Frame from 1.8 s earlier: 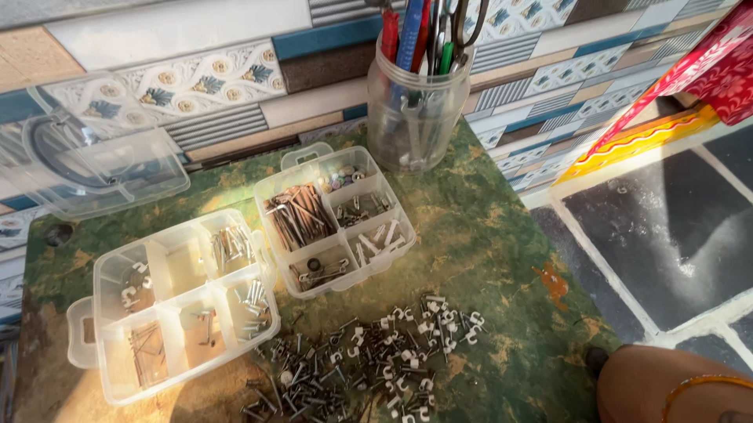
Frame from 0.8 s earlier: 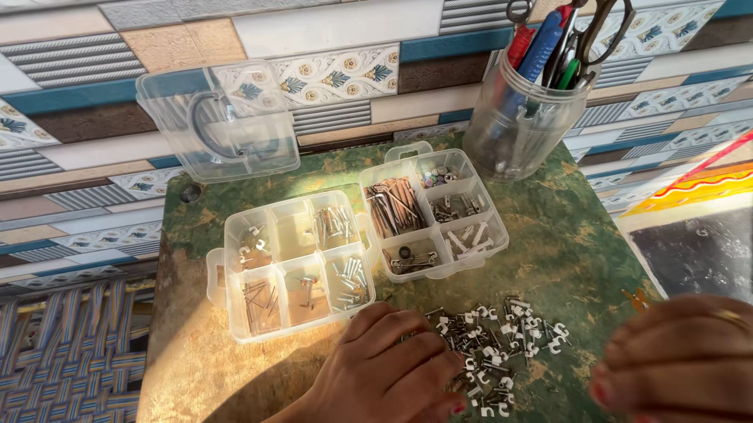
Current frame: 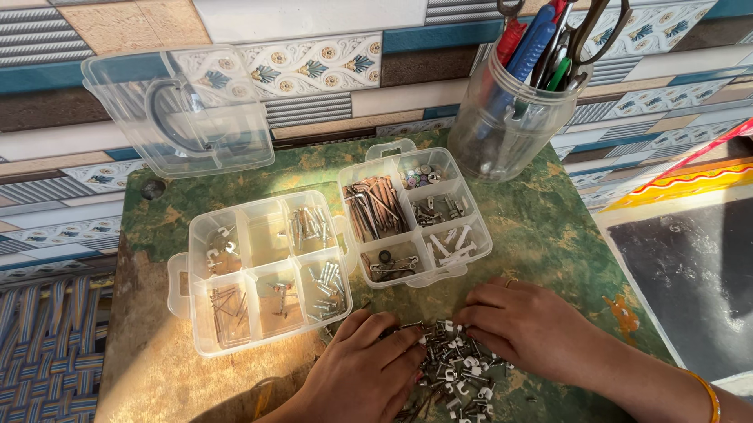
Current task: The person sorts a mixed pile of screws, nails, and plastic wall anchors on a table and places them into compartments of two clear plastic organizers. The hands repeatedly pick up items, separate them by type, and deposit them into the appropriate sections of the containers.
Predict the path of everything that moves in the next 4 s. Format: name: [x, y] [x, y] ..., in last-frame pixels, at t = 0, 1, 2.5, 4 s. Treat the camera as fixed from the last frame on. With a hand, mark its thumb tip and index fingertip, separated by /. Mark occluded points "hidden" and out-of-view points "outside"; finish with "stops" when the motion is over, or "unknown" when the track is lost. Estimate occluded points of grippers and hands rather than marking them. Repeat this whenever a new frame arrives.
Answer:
mixed pile of screws, nails and white clips: [447, 367] [448, 338] [438, 361] [446, 356]
left hand: [413, 381]/[422, 350] [429, 401]/[438, 393] [409, 384]/[404, 346] outside/[431, 389]
right hand: [475, 340]/[469, 323] [467, 418]/[464, 401] [466, 384]/[436, 313] [463, 356]/[459, 338]

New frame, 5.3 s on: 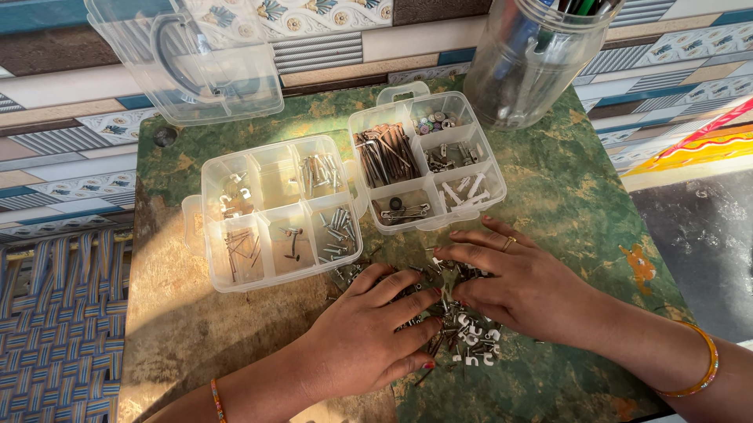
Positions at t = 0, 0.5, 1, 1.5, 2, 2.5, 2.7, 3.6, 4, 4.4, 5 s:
mixed pile of screws, nails and white clips: [447, 311] [441, 309] [436, 311] [437, 311] [433, 314] [428, 308] [405, 325] stops
left hand: [427, 371]/[434, 328] [428, 359]/[430, 326] [428, 354]/[428, 325] [426, 350]/[425, 323] [424, 353]/[429, 336] [417, 354]/[421, 348] [308, 241]/[308, 238] [269, 221]/[282, 218] [283, 242]/[304, 228] [294, 247]/[296, 239] [277, 252]/[289, 241]
right hand: [468, 310]/[462, 296] [460, 317]/[446, 307] [452, 321]/[444, 311] [452, 319]/[448, 307] [452, 336]/[460, 335] [452, 338]/[456, 332] [463, 321]/[462, 309] [470, 310]/[468, 299] [475, 297]/[473, 288] [483, 287]/[482, 275] [483, 285]/[479, 272]

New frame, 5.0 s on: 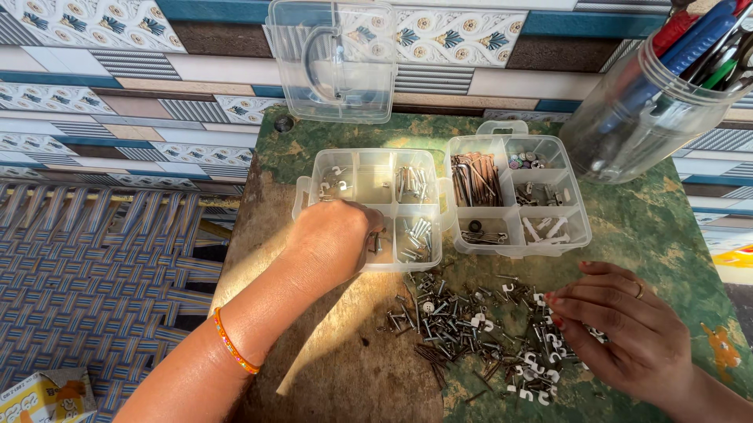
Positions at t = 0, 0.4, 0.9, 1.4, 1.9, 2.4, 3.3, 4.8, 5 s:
mixed pile of screws, nails and white clips: [480, 331] [480, 331] [480, 331] [480, 331] [480, 331] [480, 331] [480, 331] [509, 315] [514, 315]
left hand: [359, 240]/[371, 233] [352, 243]/[356, 243] [363, 252]/[371, 249] [364, 253]/[365, 256] [401, 240]/[401, 225] [368, 248]/[372, 237] [417, 350]/[424, 343] [468, 332]/[479, 321] [473, 345]/[485, 333]
right hand: [555, 317]/[555, 303] [552, 317]/[554, 303] [551, 320]/[552, 306] [551, 320]/[552, 306] [554, 320]/[554, 307] [552, 319]/[553, 305] [552, 318]/[554, 308] [528, 357]/[521, 340] [514, 351]/[523, 342]

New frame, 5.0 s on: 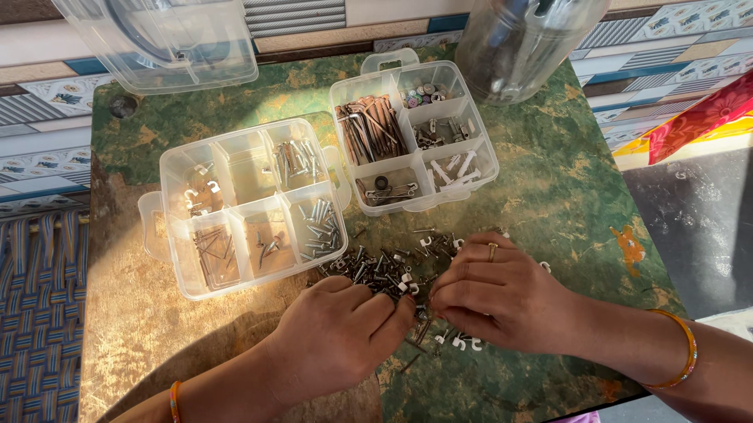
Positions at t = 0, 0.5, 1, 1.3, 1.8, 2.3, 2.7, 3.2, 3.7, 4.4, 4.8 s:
mixed pile of screws, nails and white clips: [421, 288] [404, 304] [404, 304] [404, 304] [404, 304] [404, 304] [404, 304] [404, 304] [404, 304] [420, 299] [419, 305]
white cable clip with nail: hidden hidden hidden hidden [451, 278] [435, 321] hidden hidden hidden hidden hidden
left hand: [394, 324]/[402, 309] [354, 303]/[356, 288] [275, 252]/[268, 247] [340, 290]/[339, 277] [367, 320]/[380, 289] [401, 337]/[405, 320] [338, 300]/[333, 289] [221, 204]/[199, 212] [398, 333]/[410, 307] [396, 337]/[409, 315] [391, 321]/[417, 298]
right hand: [438, 316]/[441, 307] [445, 309]/[441, 289] [453, 270]/[437, 237] [448, 272]/[430, 236] [452, 281]/[457, 269] [440, 336]/[448, 322] [446, 327]/[446, 310] [468, 294]/[464, 275] [461, 286]/[459, 269] [448, 310]/[437, 292] [441, 322]/[422, 303]

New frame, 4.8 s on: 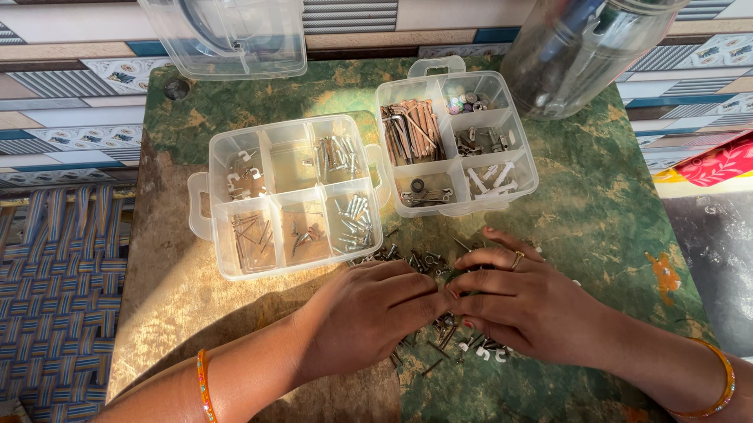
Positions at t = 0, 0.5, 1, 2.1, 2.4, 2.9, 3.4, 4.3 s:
mixed pile of screws, nails and white clips: [445, 308] [450, 310] [436, 295] stops
left hand: [418, 320]/[447, 300] [419, 321]/[455, 295] [434, 324]/[453, 305] [282, 209]/[266, 193] [245, 181]/[239, 171] [243, 180]/[251, 174] [262, 188]/[251, 177] [254, 160]/[261, 159]
right hand: [464, 328]/[447, 306] [468, 311]/[472, 291] [473, 311]/[477, 284] [484, 314]/[483, 249] [484, 310]/[483, 249] [485, 309]/[480, 251] stops

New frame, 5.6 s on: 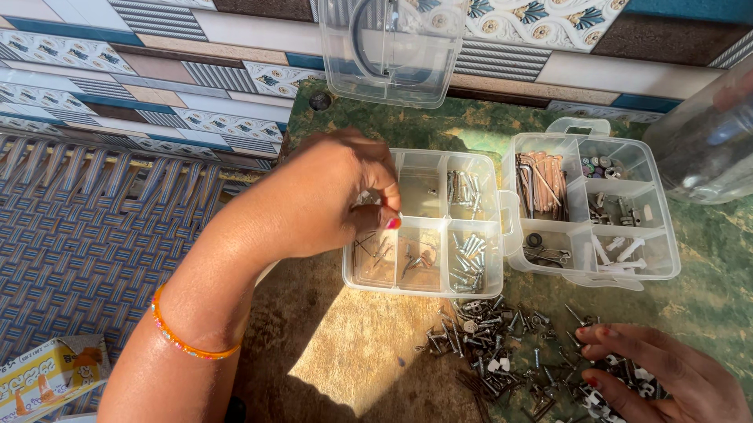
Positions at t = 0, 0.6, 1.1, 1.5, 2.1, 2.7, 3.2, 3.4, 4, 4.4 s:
left hand: [370, 221]/[383, 211] [368, 184]/[374, 165] [362, 183]/[355, 178] [365, 196]/[358, 181] [367, 193]/[365, 191] [366, 194]/[385, 190] [372, 197]/[391, 180] [376, 201]/[391, 179] [369, 186]/[373, 181] [384, 190]/[384, 179]

